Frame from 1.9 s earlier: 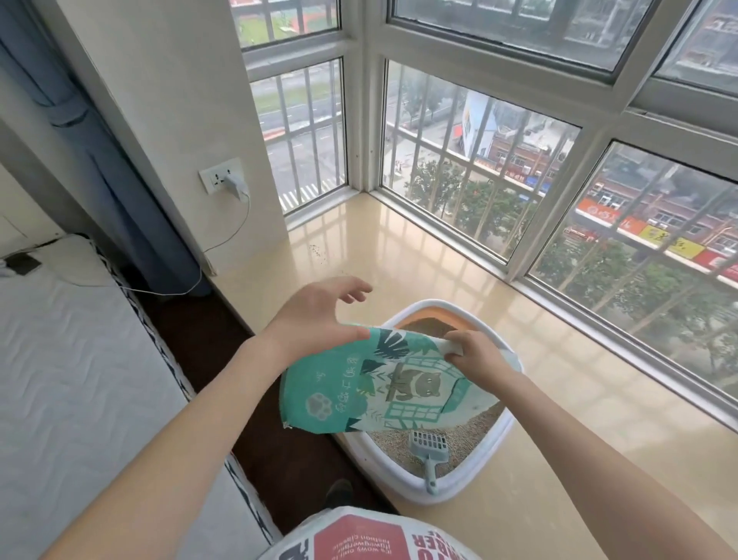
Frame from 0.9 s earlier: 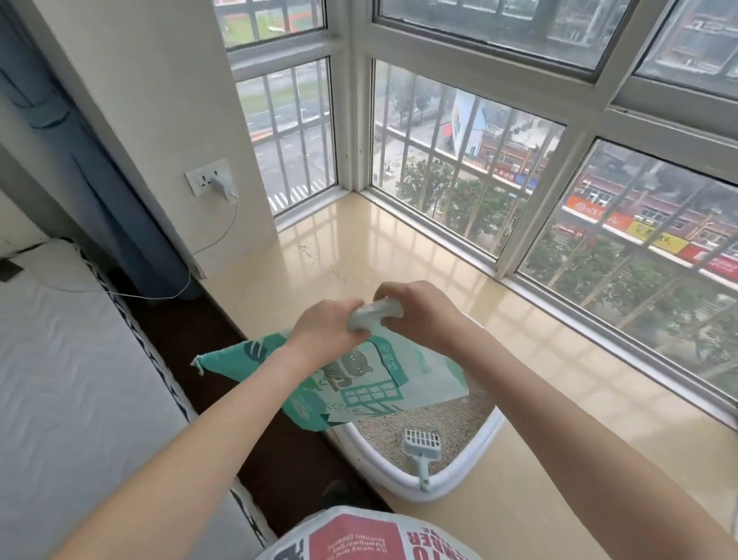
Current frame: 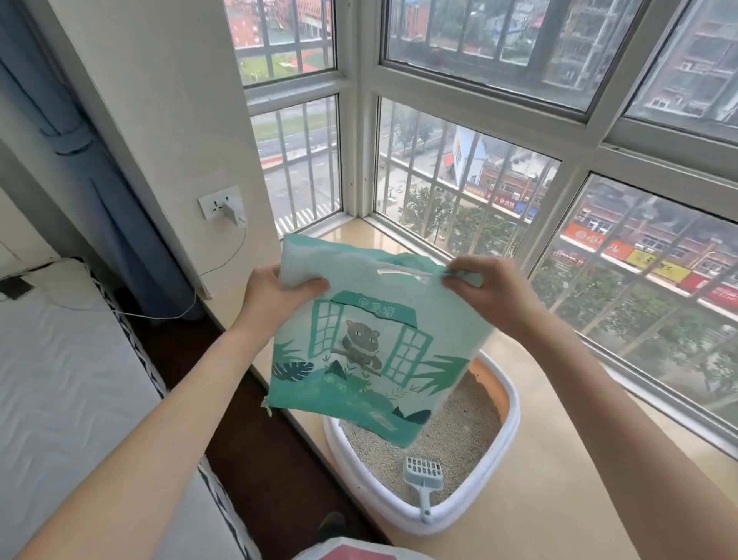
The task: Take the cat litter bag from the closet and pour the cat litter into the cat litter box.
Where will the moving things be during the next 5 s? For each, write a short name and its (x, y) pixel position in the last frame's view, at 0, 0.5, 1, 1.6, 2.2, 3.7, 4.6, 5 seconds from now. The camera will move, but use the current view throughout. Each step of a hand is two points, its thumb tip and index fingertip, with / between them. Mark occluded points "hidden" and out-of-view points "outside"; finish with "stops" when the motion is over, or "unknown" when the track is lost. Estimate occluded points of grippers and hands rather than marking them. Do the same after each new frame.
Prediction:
teal cat litter bag: (367, 341) (405, 347) (381, 339) (318, 298) (376, 304) (348, 343) stops
gray-blue slotted litter scoop: (423, 481) (423, 481) (423, 481) (423, 481) (423, 481) (418, 449) (393, 413) (418, 454)
left hand: (329, 283)/(315, 279) (368, 298)/(348, 250) (392, 268)/(382, 269) (316, 225)/(309, 226) (354, 282)/(348, 280) (370, 440)/(393, 391) (367, 432)/(374, 418) (376, 440)/(383, 417)
right hand: (445, 281)/(440, 276) (468, 290)/(458, 286) (441, 273)/(434, 261) (357, 231)/(358, 198) (383, 293)/(387, 252) (419, 461)/(420, 444) (397, 426)/(399, 403) (423, 459)/(423, 436)

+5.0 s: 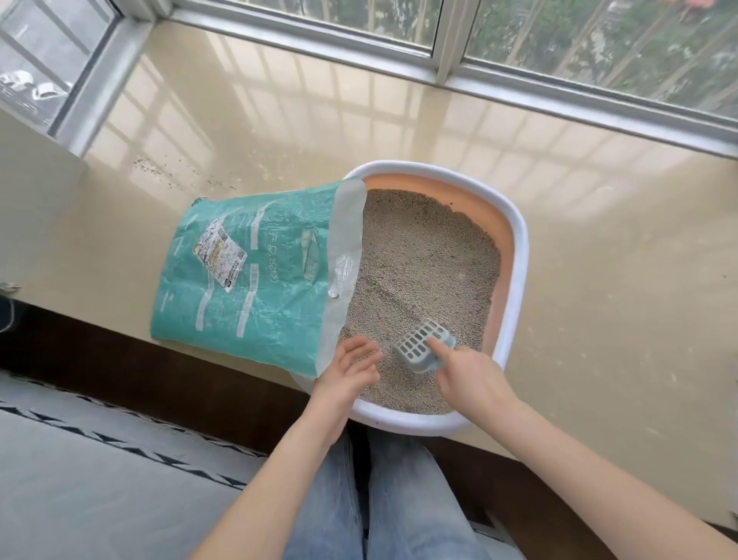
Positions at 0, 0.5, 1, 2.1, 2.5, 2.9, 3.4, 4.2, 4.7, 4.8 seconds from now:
teal cat litter bag: (261, 275) (261, 275) (261, 275) (261, 275) (261, 275) (261, 275) (243, 274) (182, 236) (197, 215) (187, 203)
gray-blue slotted litter scoop: (427, 348) (411, 359) (430, 359) (419, 299) (449, 275) (444, 288) (379, 281) (396, 269) (416, 277) (419, 279)
left hand: (375, 376)/(369, 342) (361, 381)/(359, 358) (380, 365)/(380, 345) (386, 348)/(387, 331) (401, 341)/(405, 321) (397, 347)/(409, 323) (339, 328)/(292, 286) (176, 290)/(187, 268) (87, 262)/(119, 248) (82, 260)/(114, 234)
right hand: (441, 361)/(428, 329) (431, 364)/(405, 344) (458, 342)/(421, 335) (438, 294)/(413, 281) (490, 274)/(457, 247) (449, 315)/(460, 291) (341, 300)/(341, 298) (392, 300)/(383, 313) (432, 300)/(431, 328) (437, 306)/(433, 333)

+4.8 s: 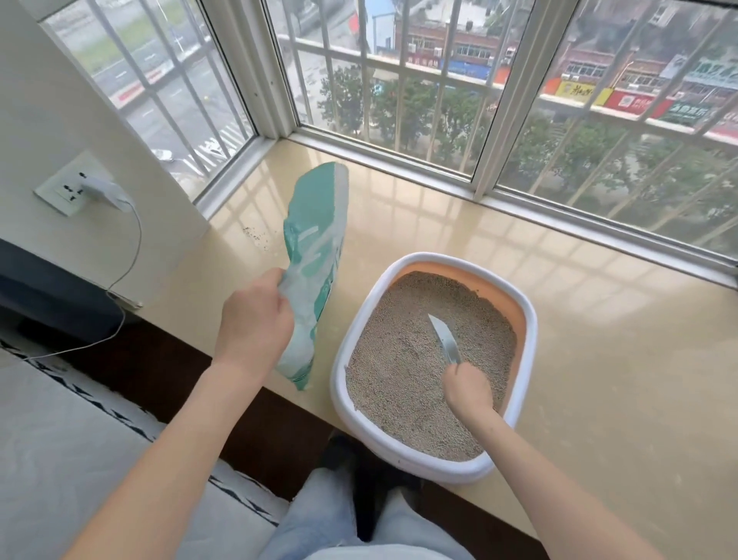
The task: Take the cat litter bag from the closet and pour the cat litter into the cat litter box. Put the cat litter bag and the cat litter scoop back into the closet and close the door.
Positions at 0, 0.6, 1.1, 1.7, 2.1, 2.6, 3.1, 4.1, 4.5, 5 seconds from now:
teal cat litter bag: (311, 268) (330, 279) (339, 281) (354, 206) (445, 219) (599, 428) outside hidden hidden hidden
gray-blue slotted litter scoop: (446, 343) (418, 340) (430, 362) (466, 266) (567, 274) outside hidden hidden hidden hidden
left hand: (271, 292)/(283, 281) (306, 299)/(318, 283) (307, 305)/(317, 295) (278, 200)/(294, 196) (408, 177)/(405, 188) (737, 462)/(698, 438) unknown
right hand: (458, 364)/(453, 387) (423, 362)/(422, 346) (433, 384)/(431, 377) (473, 292)/(477, 292) (558, 313)/(560, 316) outside unknown

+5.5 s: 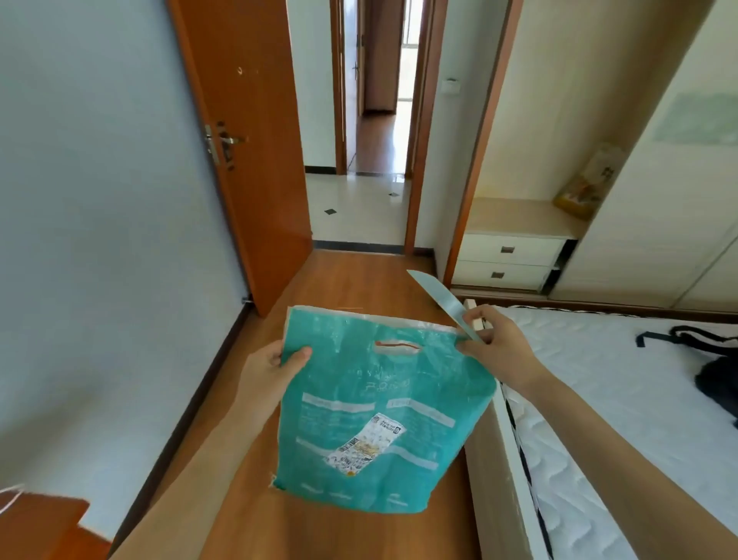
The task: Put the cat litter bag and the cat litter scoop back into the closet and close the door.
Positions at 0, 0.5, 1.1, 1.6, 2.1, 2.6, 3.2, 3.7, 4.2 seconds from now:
teal cat litter bag: (375, 413) (396, 282) (441, 214) (471, 187) (504, 186) (533, 176) (517, 169) (502, 168) (489, 169)
gray-blue slotted litter scoop: (445, 304) (458, 213) (489, 164) (515, 147) (550, 144) (571, 135) (546, 129) (526, 130) (507, 136)
left hand: (312, 348)/(311, 343) (368, 221)/(368, 222) (423, 166)/(425, 166) (458, 149)/(459, 151) (493, 152)/(495, 152) (517, 147)/(519, 147) (501, 144)/(500, 147) (486, 145)/(482, 149) (474, 149)/(469, 153)
right hand: (454, 339)/(459, 321) (458, 238)/(462, 229) (488, 183)/(493, 177) (511, 163)/(518, 159) (545, 159)/(553, 156) (570, 148)/(575, 145) (546, 140)/(550, 137) (528, 141)/(530, 138) (511, 144)/(511, 140)

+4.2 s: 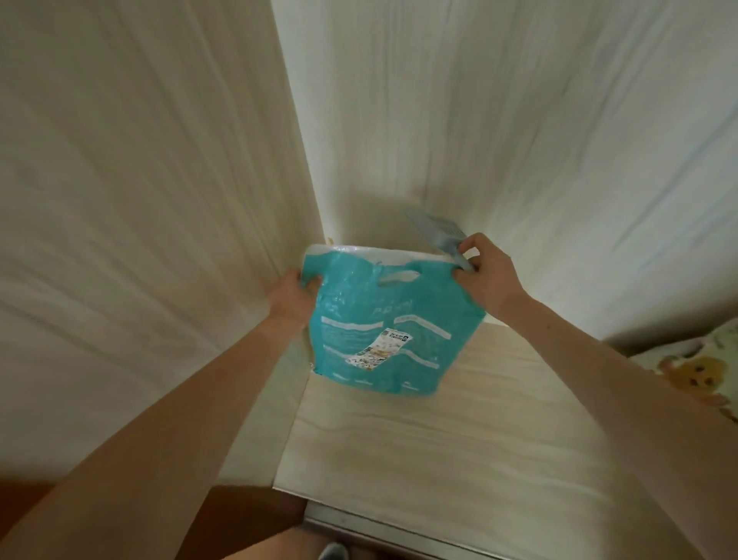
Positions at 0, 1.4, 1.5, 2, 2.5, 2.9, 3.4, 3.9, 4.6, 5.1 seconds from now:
teal cat litter bag: (386, 320) (383, 287) (383, 287) (383, 287) (383, 287) (383, 287) (386, 277) (386, 280) (379, 287) (379, 287)
gray-blue slotted litter scoop: (444, 237) (387, 390) (384, 391) (383, 363) (367, 394) (361, 402) stops
left hand: (318, 275)/(311, 278) (358, 381)/(360, 381) (360, 394)/(362, 391) (364, 351)/(366, 344) (357, 364)/(360, 360) (356, 339)/(349, 336) (354, 311)/(331, 295) (350, 316)/(331, 307) (379, 329)/(367, 301) outside/(663, 465)
right hand: (459, 270)/(460, 256) (398, 414)/(402, 400) (393, 416)/(398, 402) (383, 383)/(389, 375) (362, 416)/(370, 412) (370, 403)/(375, 407) (411, 308)/(441, 299) (407, 320)/(435, 315) (442, 343)/(462, 314) outside

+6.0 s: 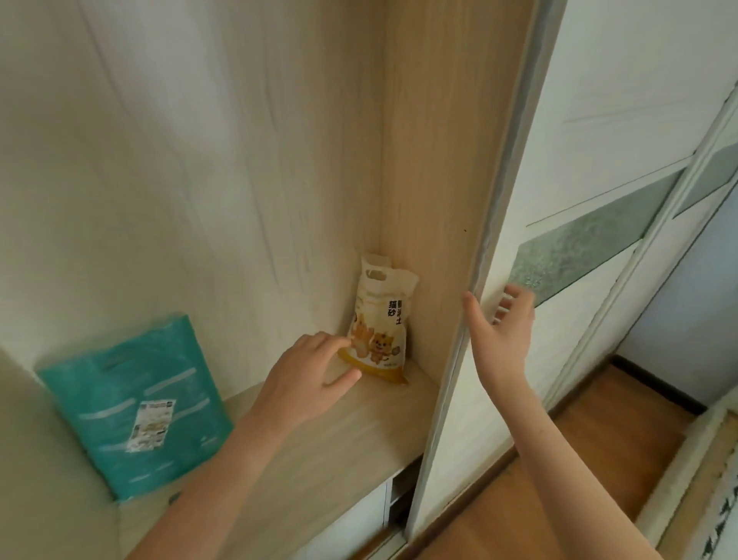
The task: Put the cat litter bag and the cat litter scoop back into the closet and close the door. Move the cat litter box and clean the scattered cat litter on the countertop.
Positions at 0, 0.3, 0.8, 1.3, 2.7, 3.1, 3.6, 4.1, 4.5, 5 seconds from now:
white sliding closet door with glass band: (594, 242) (584, 251) (533, 283) (437, 347) (68, 515) (46, 542) outside outside hidden hidden
left hand: (360, 370)/(351, 341) (348, 394)/(334, 366) (291, 448)/(282, 417) (179, 548)/(178, 502) outside outside outside unknown
right hand: (464, 292)/(499, 285) (461, 297)/(493, 291) (404, 333)/(439, 324) (278, 406)/(327, 388) outside outside outside unknown

